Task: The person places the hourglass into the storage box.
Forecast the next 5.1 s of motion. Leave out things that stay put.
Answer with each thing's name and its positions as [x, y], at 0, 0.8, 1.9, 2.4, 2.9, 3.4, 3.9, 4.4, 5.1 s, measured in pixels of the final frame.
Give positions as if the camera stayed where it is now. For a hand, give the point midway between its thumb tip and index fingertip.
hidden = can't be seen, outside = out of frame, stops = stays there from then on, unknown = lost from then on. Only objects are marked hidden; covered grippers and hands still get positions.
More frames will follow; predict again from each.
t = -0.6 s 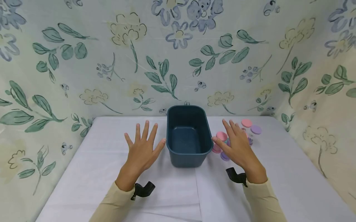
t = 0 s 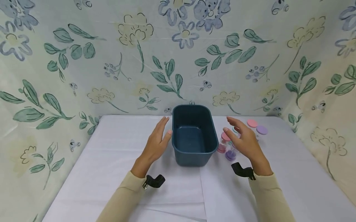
pink hourglass: [224, 142] [224, 142] [224, 143] [225, 143] [225, 141] [226, 138] [227, 137] [230, 136] [231, 127]
left hand: [172, 124] [180, 127] stops
right hand: [229, 125] [228, 133] [228, 139] [228, 138] [229, 136] [231, 133] [232, 132] [235, 130] [235, 119]

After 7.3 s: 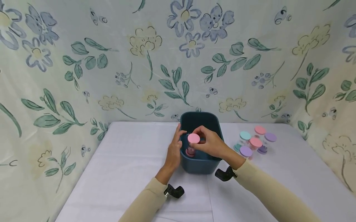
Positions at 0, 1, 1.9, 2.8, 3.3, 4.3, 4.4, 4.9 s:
pink hourglass: [192, 146] [193, 149] [192, 153] stops
right hand: [195, 140] [196, 146] [194, 151] [192, 150] [193, 143] [214, 129] [218, 128] [235, 123]

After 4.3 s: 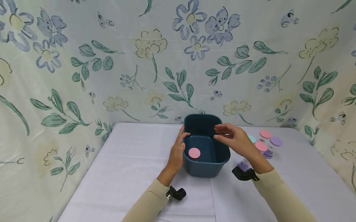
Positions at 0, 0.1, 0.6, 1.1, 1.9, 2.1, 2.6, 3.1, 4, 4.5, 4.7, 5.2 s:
right hand: [218, 132] [223, 131] [239, 126] [247, 127] [252, 131] [253, 133] [251, 139] [251, 141] [251, 141] [251, 141] [252, 140] [253, 136]

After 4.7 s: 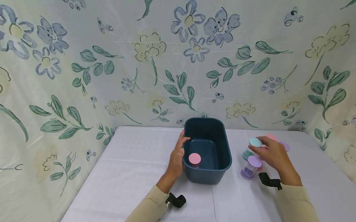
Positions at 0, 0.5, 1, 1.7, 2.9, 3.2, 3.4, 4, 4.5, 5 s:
teal hourglass: [251, 149] [251, 145] [251, 142] [247, 141] [239, 132] [231, 130] [226, 132] [213, 136] [209, 138] [205, 139]
right hand: [256, 144] [257, 140] [257, 136] [254, 136] [243, 126] [236, 123] [230, 124] [214, 130] [212, 132] [210, 135]

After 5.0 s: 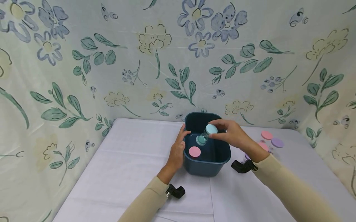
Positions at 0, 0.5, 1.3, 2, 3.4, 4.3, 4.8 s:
teal hourglass: [206, 134] [202, 136] [199, 137] [196, 142] [196, 143] stops
right hand: [212, 131] [208, 132] [204, 134] [202, 140] stops

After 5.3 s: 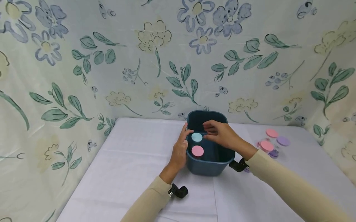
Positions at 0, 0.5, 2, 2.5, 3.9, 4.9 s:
right hand: [207, 132] [220, 130] [249, 124] [258, 123] [273, 127] [274, 133]

